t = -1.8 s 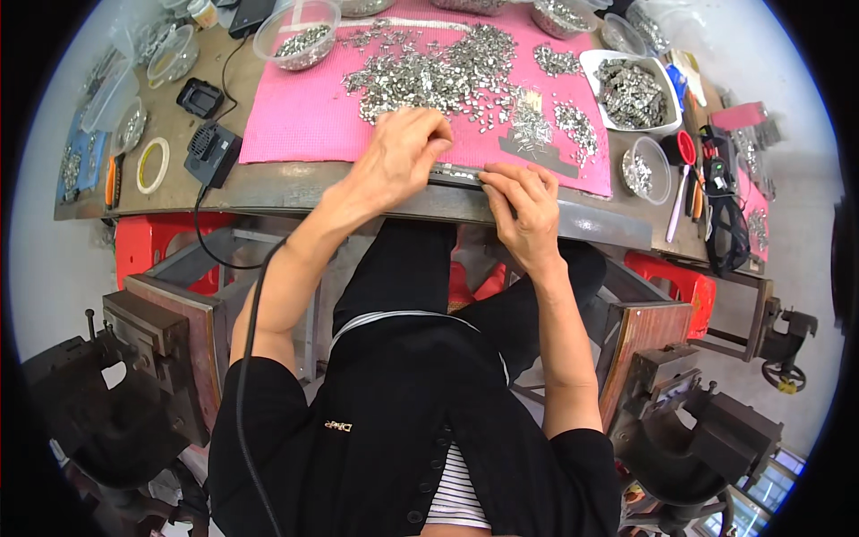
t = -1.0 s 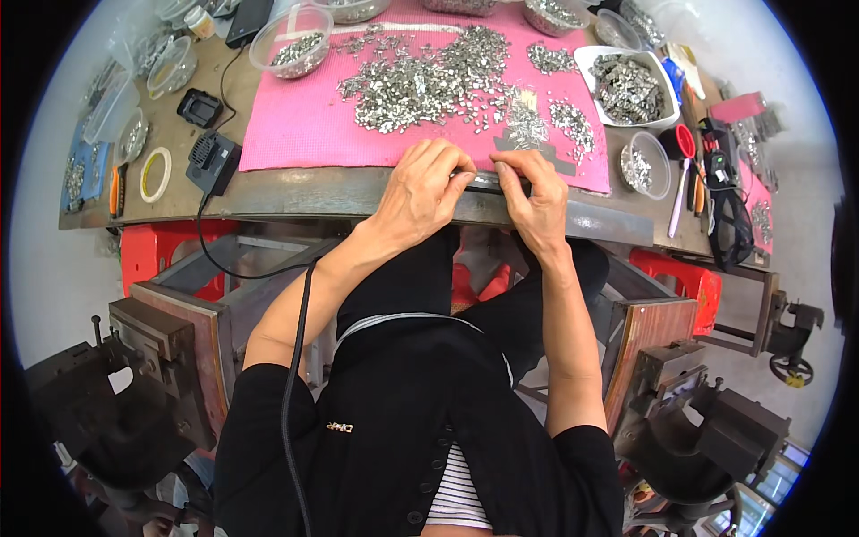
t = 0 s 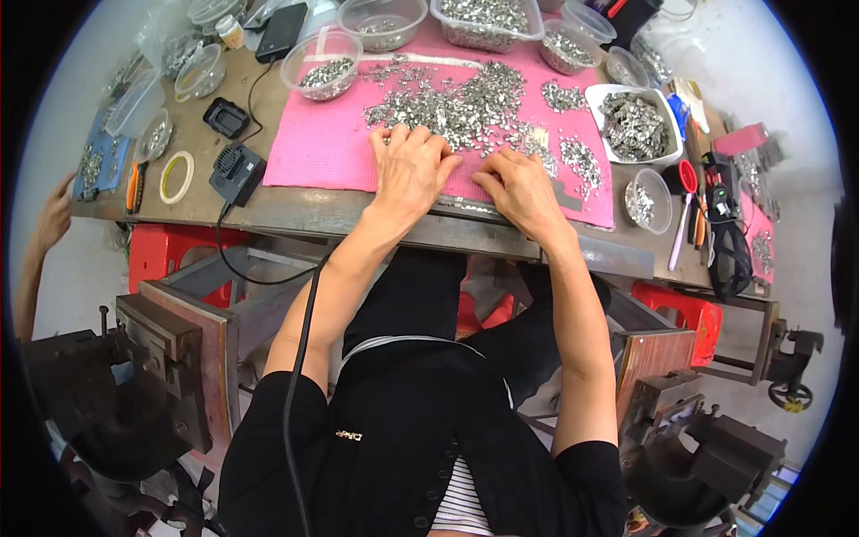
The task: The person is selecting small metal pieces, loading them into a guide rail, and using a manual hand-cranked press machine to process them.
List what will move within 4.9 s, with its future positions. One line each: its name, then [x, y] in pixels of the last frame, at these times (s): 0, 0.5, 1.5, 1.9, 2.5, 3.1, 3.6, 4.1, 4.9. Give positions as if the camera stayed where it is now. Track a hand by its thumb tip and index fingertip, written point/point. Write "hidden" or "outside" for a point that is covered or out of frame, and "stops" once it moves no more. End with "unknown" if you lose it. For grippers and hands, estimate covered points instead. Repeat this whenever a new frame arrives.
dark steel hinged guide rail jig: [476, 209] [476, 209] [476, 209] [476, 209] [476, 209] [476, 209] [490, 216] stops
left hand: [455, 159]/[443, 155] [472, 167]/[470, 161] [384, 125]/[376, 116] [227, 89]/[242, 76] [215, 85]/[222, 78] [472, 185]/[473, 181] [479, 205]/[479, 199] [485, 212]/[488, 203] [478, 221]/[490, 189]
right hand: [477, 178]/[486, 174] [485, 188]/[487, 183] [491, 185]/[494, 182] [492, 186]/[496, 183] [489, 187]/[493, 183] [505, 187]/[511, 183] [505, 216]/[512, 211] stops

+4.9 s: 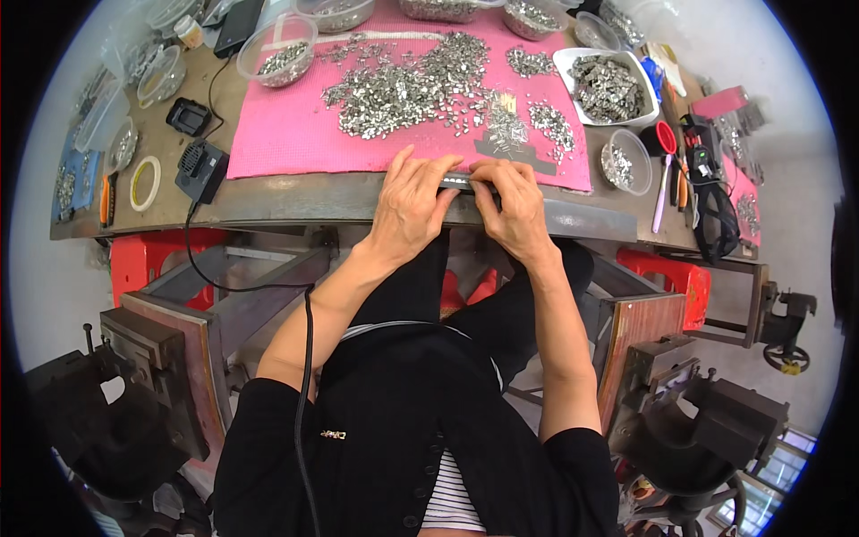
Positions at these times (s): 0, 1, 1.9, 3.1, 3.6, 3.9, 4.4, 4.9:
dark steel hinged guide rail jig: [459, 183] [475, 183] [647, 361] [655, 374] [658, 369] [659, 372] [664, 367] [654, 383]
left hand: [448, 191]/[457, 157] [449, 191]/[450, 155] [657, 326]/[671, 320] [630, 395]/[667, 363] [636, 396]/[672, 367] [635, 395]/[670, 367] [679, 345]/[691, 335] [645, 379]/[660, 374]
right hand: [475, 181]/[478, 176] [496, 200]/[505, 174] [629, 397]/[645, 404] outside outside outside outside unknown

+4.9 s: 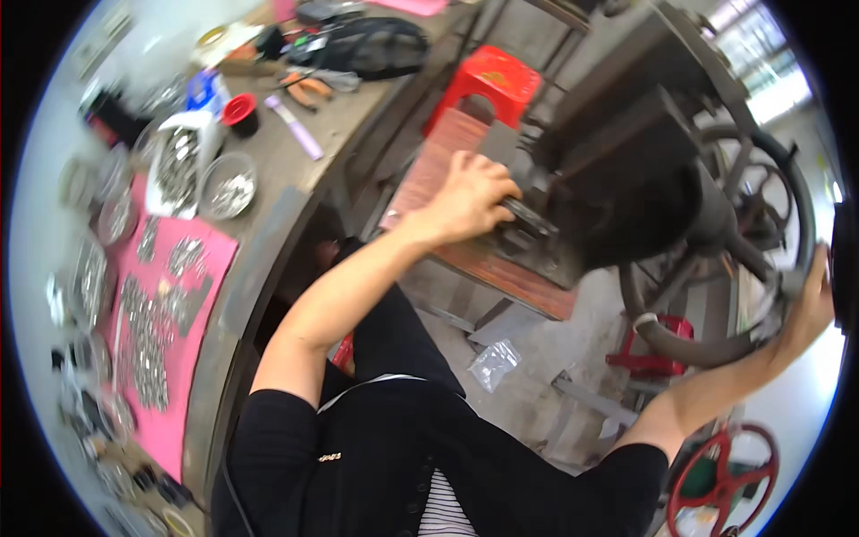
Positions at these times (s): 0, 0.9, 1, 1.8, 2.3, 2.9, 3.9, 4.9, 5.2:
dark steel hinged guide rail jig: [518, 211] [222, 342] [221, 342] [216, 354] [215, 351] [211, 369] [221, 336] stops
dark iron press handwheel: [722, 235] [652, 371] stops
left hand: [506, 221]/[513, 197] [216, 368]/[202, 357] [215, 366]/[201, 355] [206, 424]/[211, 408] [220, 373]/[189, 366] [209, 269]/[205, 266] [207, 348]/[201, 347] [211, 347]/[204, 345] [211, 342]/[203, 340]
right hand: [819, 248]/[828, 238] [240, 336]/[210, 318] [240, 336]/[209, 316] [231, 335]/[209, 315] [211, 327]/[204, 328] [239, 252]/[228, 251] [222, 295]/[217, 291] [229, 254]/[229, 248] [230, 247]/[233, 243]

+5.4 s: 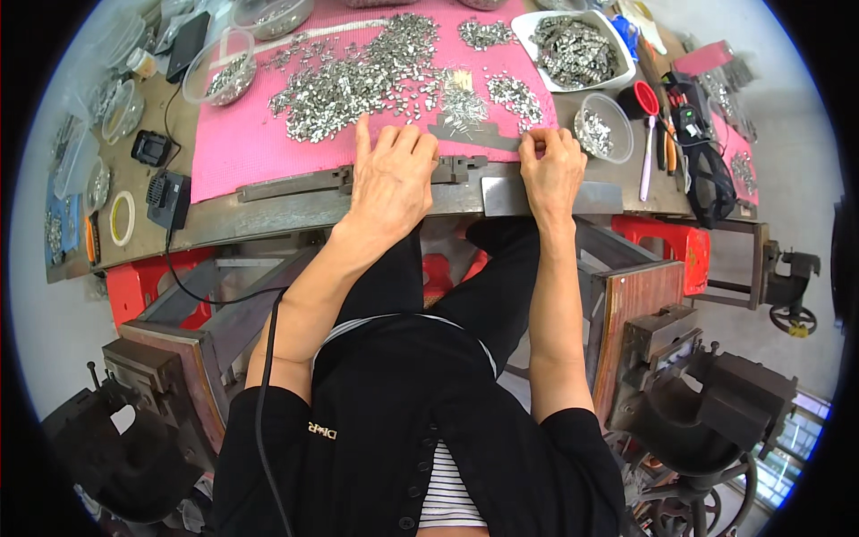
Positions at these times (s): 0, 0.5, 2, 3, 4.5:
dark steel hinged guide rail jig: [440, 172] [440, 171] [383, 173] [347, 181] [347, 181]
left hand: [426, 162]/[429, 154] [425, 163]/[429, 156] [396, 173]/[357, 128] [344, 135]/[335, 132] [389, 171]/[388, 162]
right hand: [526, 137]/[533, 140] [528, 138]/[533, 137] [438, 168]/[443, 155] [380, 131]/[385, 127] [403, 126]/[403, 120]

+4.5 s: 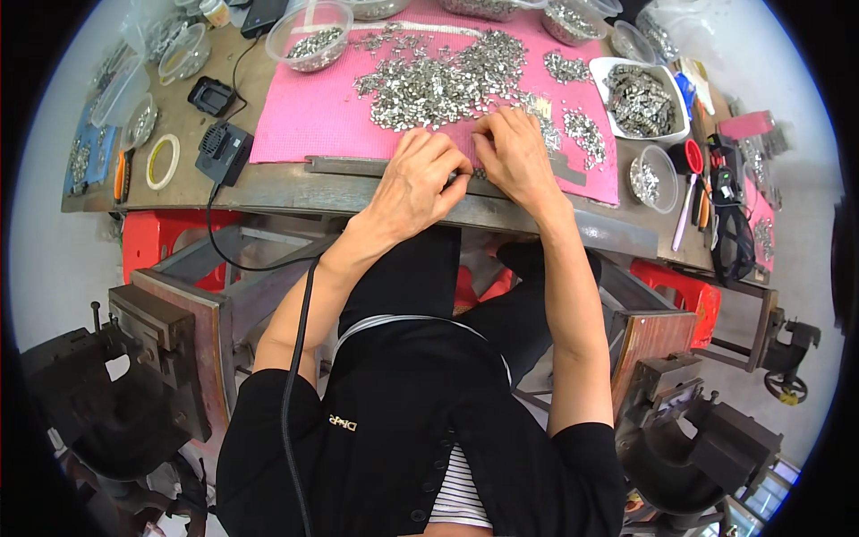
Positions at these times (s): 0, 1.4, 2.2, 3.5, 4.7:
left hand: [460, 176]/[463, 168] [420, 132]/[416, 126] [429, 136]/[424, 127] [479, 175]/[477, 168] [409, 136]/[405, 130]
right hand: [478, 137]/[481, 131] [478, 138]/[474, 132] [487, 156]/[492, 151] [493, 152]/[497, 147] [476, 152]/[474, 146]

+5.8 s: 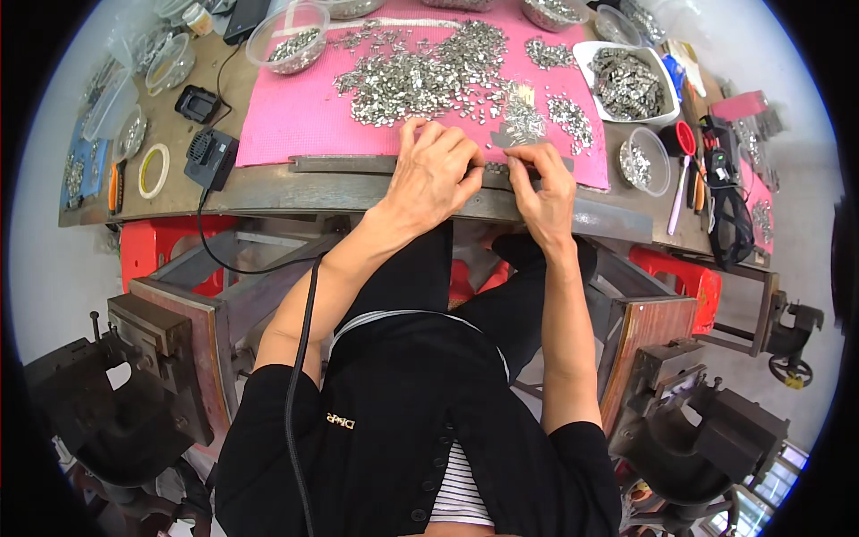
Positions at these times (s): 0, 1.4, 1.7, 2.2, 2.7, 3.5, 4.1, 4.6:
dark steel hinged guide rail jig: [494, 175] [476, 173] [478, 173] [477, 173] [474, 174] [461, 172] [460, 183] [461, 172]
left hand: [476, 171]/[473, 164] [463, 169]/[449, 145] [460, 170]/[449, 147] [452, 162]/[446, 146] [452, 162]/[450, 147] [425, 181]/[412, 149] [416, 192]/[404, 173] [418, 155]/[413, 144]
right hand: [511, 161]/[511, 151] [640, 156]/[642, 156] [566, 164]/[569, 157] [560, 163]/[562, 152] [549, 163]/[555, 159] [514, 175]/[513, 164] [511, 197]/[522, 173] [515, 163]/[512, 150]

